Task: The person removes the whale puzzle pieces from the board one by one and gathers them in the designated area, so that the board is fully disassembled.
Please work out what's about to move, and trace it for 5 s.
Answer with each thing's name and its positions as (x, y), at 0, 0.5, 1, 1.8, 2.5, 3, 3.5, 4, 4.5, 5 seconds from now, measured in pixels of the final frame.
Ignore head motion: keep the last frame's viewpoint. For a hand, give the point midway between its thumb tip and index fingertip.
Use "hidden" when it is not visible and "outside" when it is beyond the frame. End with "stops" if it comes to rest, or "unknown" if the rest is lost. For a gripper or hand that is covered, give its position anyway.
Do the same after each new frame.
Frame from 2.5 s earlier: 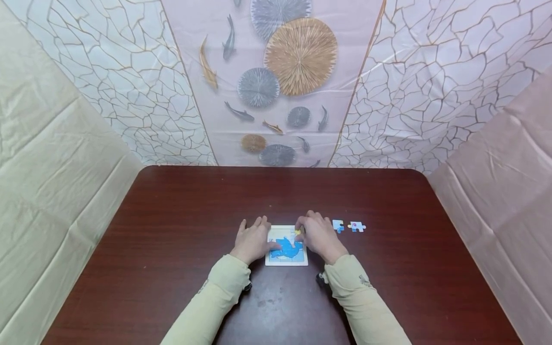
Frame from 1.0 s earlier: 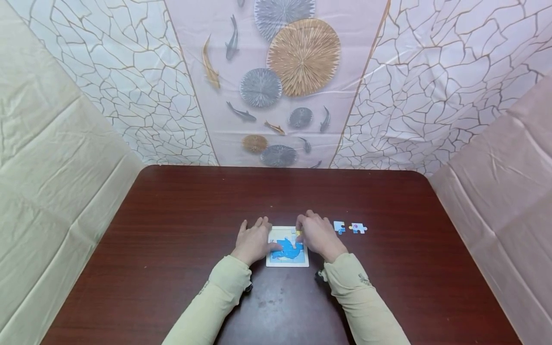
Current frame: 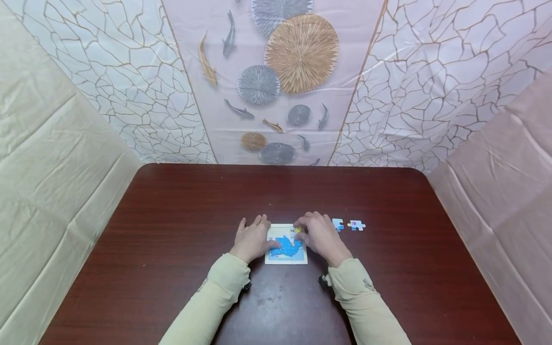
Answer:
puzzle corner piece with yellow sun: (298, 231) (299, 227) (365, 216) (376, 224) stops
right hand: (300, 231) (304, 226) (370, 214) (382, 218) (380, 218) (381, 218) (368, 209) (322, 213) (287, 231) (281, 242)

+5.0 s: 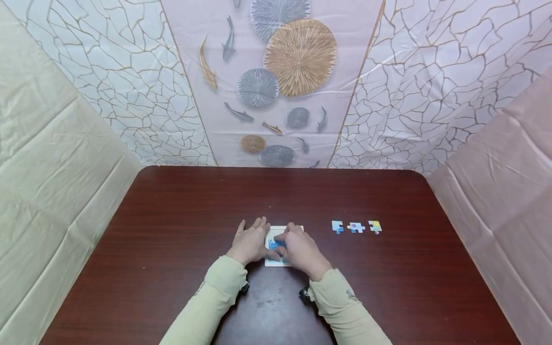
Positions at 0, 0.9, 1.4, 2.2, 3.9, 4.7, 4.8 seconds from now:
blue puzzle edge piece with whale head: (274, 245) (275, 244) (275, 245) (295, 235) (339, 243) stops
right hand: (280, 243) (282, 245) (281, 244) (301, 233) (346, 242) stops

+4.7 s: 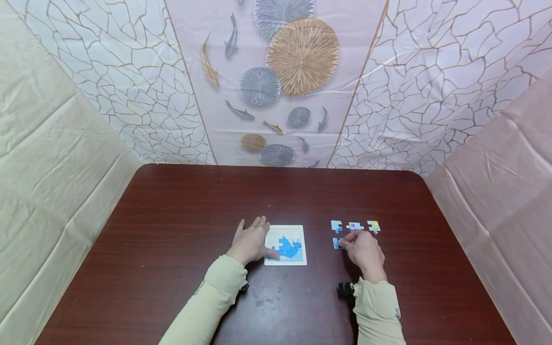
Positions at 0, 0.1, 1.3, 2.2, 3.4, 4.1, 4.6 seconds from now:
right hand: (346, 242) (347, 243) (342, 234) (288, 243) stops

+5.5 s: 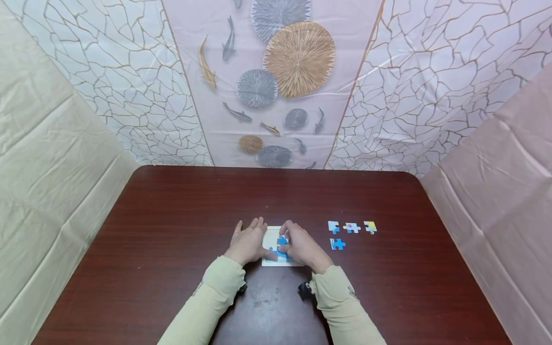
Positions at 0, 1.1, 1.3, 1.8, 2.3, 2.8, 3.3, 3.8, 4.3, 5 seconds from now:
blue puzzle center piece with whale body: (282, 241) (302, 230) (314, 225) (361, 239) (357, 244) stops
right hand: (285, 241) (310, 223) (321, 218) (367, 231) (362, 239) (363, 239) (362, 240) (361, 240) (360, 237) (318, 228)

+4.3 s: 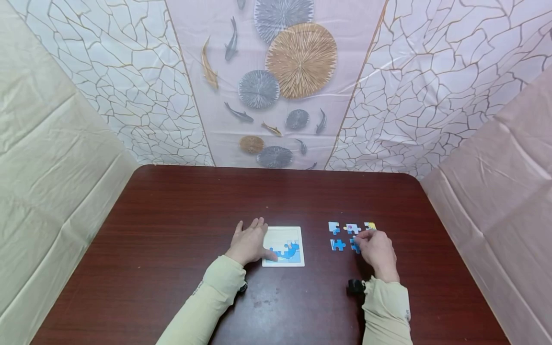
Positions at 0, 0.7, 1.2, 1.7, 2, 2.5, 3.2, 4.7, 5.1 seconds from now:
right hand: (360, 238) (318, 229) (299, 238) (299, 244) (299, 245) (299, 245) (300, 246) (297, 244) (296, 249)

